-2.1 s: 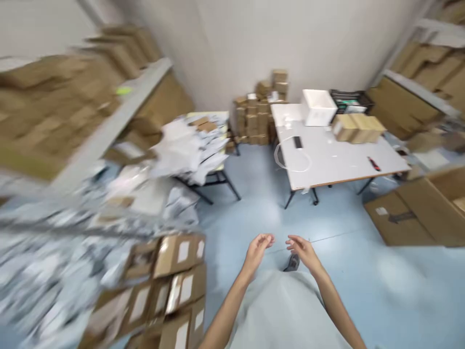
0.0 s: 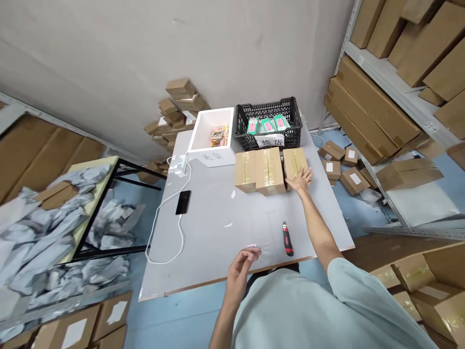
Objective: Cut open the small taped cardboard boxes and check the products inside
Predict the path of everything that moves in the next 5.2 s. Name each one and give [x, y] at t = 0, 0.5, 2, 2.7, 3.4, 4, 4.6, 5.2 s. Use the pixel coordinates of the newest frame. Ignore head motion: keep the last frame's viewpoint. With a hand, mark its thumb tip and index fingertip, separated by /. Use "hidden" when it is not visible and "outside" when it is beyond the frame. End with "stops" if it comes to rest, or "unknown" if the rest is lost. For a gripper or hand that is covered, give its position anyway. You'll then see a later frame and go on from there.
small taped cardboard box with white label: [296, 165] hidden [227, 252] [229, 243] [219, 252] [233, 251] [226, 249] [228, 246]
left hand: [252, 253]/[254, 262] [225, 257]/[229, 261] [202, 278]/[211, 255] unknown

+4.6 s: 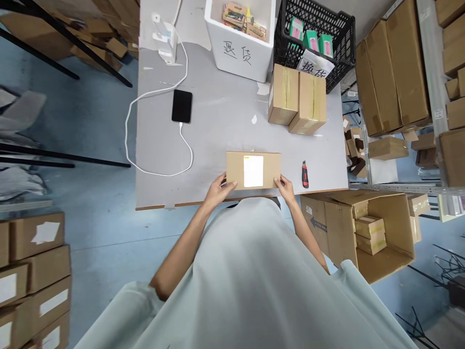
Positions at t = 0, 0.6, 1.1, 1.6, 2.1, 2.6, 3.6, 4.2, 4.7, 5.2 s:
small taped cardboard box with white label: [254, 170] [251, 168] [251, 169] [253, 168] [253, 170] [265, 170] [257, 169] [275, 170] [251, 173] [255, 174]
left hand: [236, 182]/[233, 173] [239, 191]/[233, 178] [227, 177]/[227, 174] [230, 169]/[230, 172] [230, 172]/[229, 171] [233, 168]/[237, 177] [236, 171]/[235, 170] [256, 173]/[254, 177] [226, 177]/[226, 178] [231, 170]/[232, 176]
right hand: [274, 179]/[272, 175] [262, 187]/[269, 174] [276, 172]/[274, 169] [275, 166]/[273, 169] [276, 169]/[275, 169] [294, 163]/[289, 170] [272, 171]/[268, 164] [291, 172]/[298, 162] [274, 173]/[276, 164] [267, 177]/[272, 165]

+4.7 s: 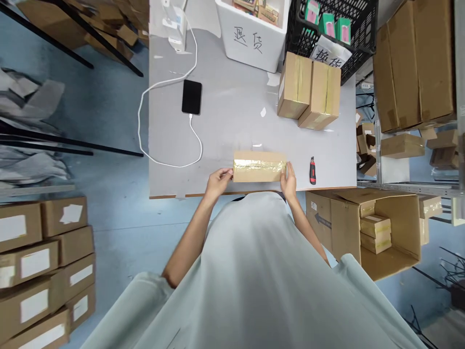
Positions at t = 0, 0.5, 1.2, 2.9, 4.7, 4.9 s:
small taped cardboard box with white label: [259, 167] [263, 168] [263, 164] [263, 166] [280, 160] [280, 160]
small taped cardboard box: [295, 85] [295, 85] [295, 85] [295, 85] [312, 92] [313, 91]
small taped cardboard box: [323, 95] [323, 95] [323, 95] [323, 95] [343, 99] [343, 98]
left hand: [234, 170]/[234, 170] [239, 163]/[240, 169] [245, 168]/[241, 162] [241, 171]/[238, 165] [304, 105]/[295, 103] unknown
right hand: [282, 168]/[284, 159] [274, 172]/[280, 160] [283, 167]/[282, 156] [289, 166]/[285, 159] [340, 116]/[335, 118] [336, 118]/[335, 122]

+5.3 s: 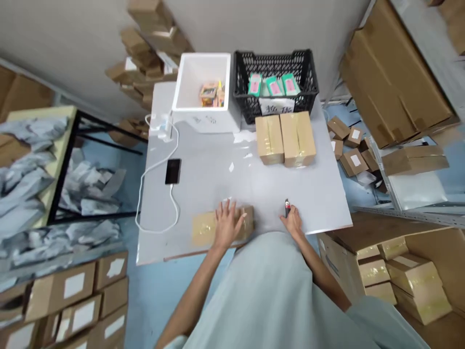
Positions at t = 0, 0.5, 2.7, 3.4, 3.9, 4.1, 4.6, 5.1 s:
small taped cardboard box with white label: [222, 226] [217, 229] [206, 235] [225, 228] [227, 226] [227, 228] [217, 228] [232, 226]
red and black utility knife: [288, 208] [287, 212] hidden [258, 225] [260, 226] [263, 227] [255, 228] [244, 228]
left hand: [244, 213]/[235, 200] [213, 236]/[208, 217] [210, 240]/[208, 214] [210, 221]/[204, 214] [209, 222]/[201, 214] [209, 223]/[201, 215] [192, 223]/[189, 217] [227, 216]/[233, 211]

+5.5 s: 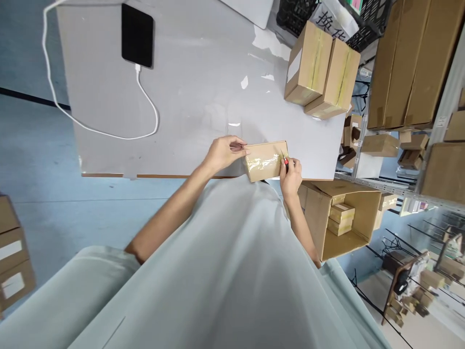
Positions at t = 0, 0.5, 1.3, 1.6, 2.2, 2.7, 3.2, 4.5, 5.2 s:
red and black utility knife: [286, 165] [258, 170] [253, 169] [252, 169] [248, 172] [246, 172] [290, 183] [287, 163] [288, 161]
left hand: [251, 152]/[247, 146] [252, 152]/[249, 146] [250, 151]/[250, 146] [249, 151]/[249, 146] [247, 152]/[249, 149] [245, 149]/[247, 147] [246, 146]/[248, 143] [288, 157]/[282, 155] [286, 155]/[286, 152]
right hand: [283, 161]/[281, 159] [257, 171]/[253, 161] [253, 171]/[249, 158] [251, 173]/[250, 160] [252, 181]/[248, 167] [251, 181]/[246, 171] [288, 172]/[289, 172] [287, 162]/[285, 152] [286, 160]/[289, 152]

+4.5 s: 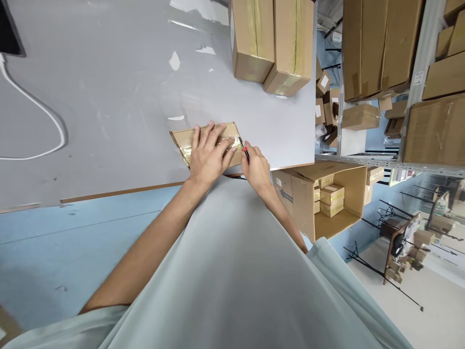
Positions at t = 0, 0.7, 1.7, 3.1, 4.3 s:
red and black utility knife: [246, 155] [245, 152] [250, 170] [216, 148] [209, 143]
left hand: [239, 147]/[235, 146] [236, 146]/[240, 142] [233, 151]/[236, 141] [187, 158]/[182, 137] [188, 154]/[181, 135]
right hand: [244, 154]/[242, 141] [239, 152]/[246, 141] [247, 171]/[247, 162] [208, 146]/[214, 148] [184, 147]/[182, 151]

